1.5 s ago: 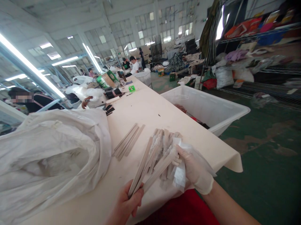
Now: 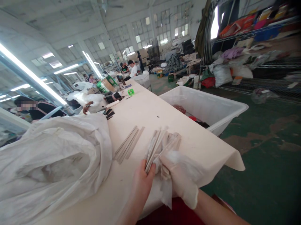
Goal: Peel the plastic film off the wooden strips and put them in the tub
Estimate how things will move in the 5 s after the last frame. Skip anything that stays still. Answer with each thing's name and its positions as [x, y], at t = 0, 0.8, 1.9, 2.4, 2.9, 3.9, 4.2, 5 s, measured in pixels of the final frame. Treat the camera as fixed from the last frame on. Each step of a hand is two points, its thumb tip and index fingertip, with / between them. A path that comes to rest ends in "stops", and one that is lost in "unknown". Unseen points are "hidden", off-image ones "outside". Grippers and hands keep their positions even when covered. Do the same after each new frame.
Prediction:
bunch of pale wooden strips: [155, 151] [155, 145] [151, 162] [151, 158] [160, 156] [152, 146] [145, 156] [157, 175]
bunch of translucent plastic film: [173, 172] [178, 170] hidden [175, 165] [176, 171] [174, 167] [179, 160] [181, 158]
left hand: [152, 164]/[150, 169] [161, 161]/[160, 162] [158, 182]/[154, 187] [156, 178]/[152, 183] [155, 171]/[154, 178] [157, 163]/[155, 168] [145, 169]/[150, 173] [154, 188]/[162, 194]
right hand: [162, 152]/[161, 160] [164, 160]/[164, 166] unknown

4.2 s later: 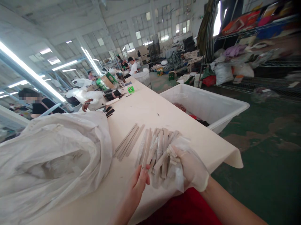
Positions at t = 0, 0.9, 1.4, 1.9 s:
bunch of pale wooden strips: [146, 153] [158, 172] [150, 161] [152, 154]
bunch of translucent plastic film: [180, 157] [182, 156] [184, 156] [174, 173]
left hand: [146, 167]/[150, 170] [155, 186]/[163, 191] [152, 177]/[151, 186] [151, 171]/[149, 178]

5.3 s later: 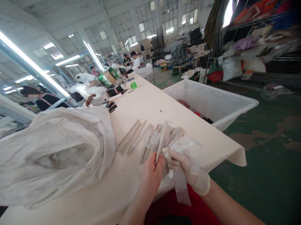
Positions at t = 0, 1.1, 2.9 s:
bunch of pale wooden strips: [161, 145] [167, 172] [161, 145]
bunch of translucent plastic film: [181, 162] [180, 159] [172, 164]
left hand: [161, 156]/[162, 165] [163, 185]/[166, 199] [154, 159]/[154, 168]
right hand: [168, 150]/[171, 156] [173, 141]/[175, 150] [163, 147]/[163, 154]

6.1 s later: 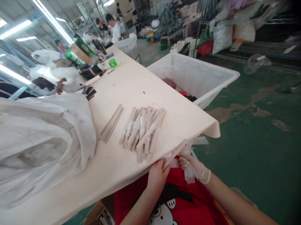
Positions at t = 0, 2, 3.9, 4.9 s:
bunch of pale wooden strips: [173, 156] [146, 143] [133, 140] hidden
bunch of translucent plastic film: [188, 162] [156, 135] [148, 142] [153, 146]
left hand: [168, 166]/[168, 163] [141, 163]/[148, 166] [128, 153]/[130, 159] [106, 134]/[106, 131]
right hand: [178, 154]/[179, 156] [152, 115]/[154, 123] [136, 133]/[135, 138] [149, 127]/[148, 130]

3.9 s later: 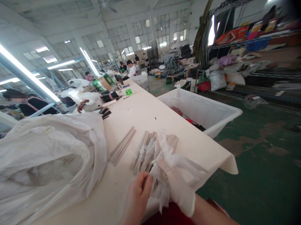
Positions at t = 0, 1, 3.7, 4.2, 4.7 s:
bunch of translucent plastic film: [173, 169] [177, 174] hidden hidden [181, 178]
bunch of thin flat wooden strips: [122, 146] [125, 142] [139, 159] [144, 155] [138, 179]
left hand: [150, 178]/[150, 187] [121, 154]/[120, 151] [146, 184]/[144, 183] [150, 184]/[145, 185] [138, 199]/[140, 206]
right hand: [161, 157]/[158, 162] [172, 152]/[170, 155] unknown

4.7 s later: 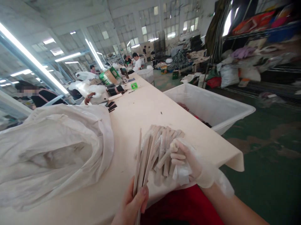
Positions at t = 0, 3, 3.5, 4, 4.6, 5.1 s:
bunch of translucent plastic film: [189, 169] [190, 182] [283, 176] [263, 224] [278, 212] hidden
bunch of thin flat wooden strips: [144, 167] [158, 173] [232, 170] [238, 194] [245, 192] [216, 164]
left hand: [146, 184]/[147, 191] [150, 194]/[148, 190] [214, 193]/[208, 184] [233, 207]/[229, 204] [241, 203]/[236, 200] [224, 186]/[212, 176]
right hand: [177, 143]/[176, 150] [184, 158]/[176, 159] [247, 159]/[238, 155] [245, 192]/[248, 204] [254, 191]/[255, 205] unknown

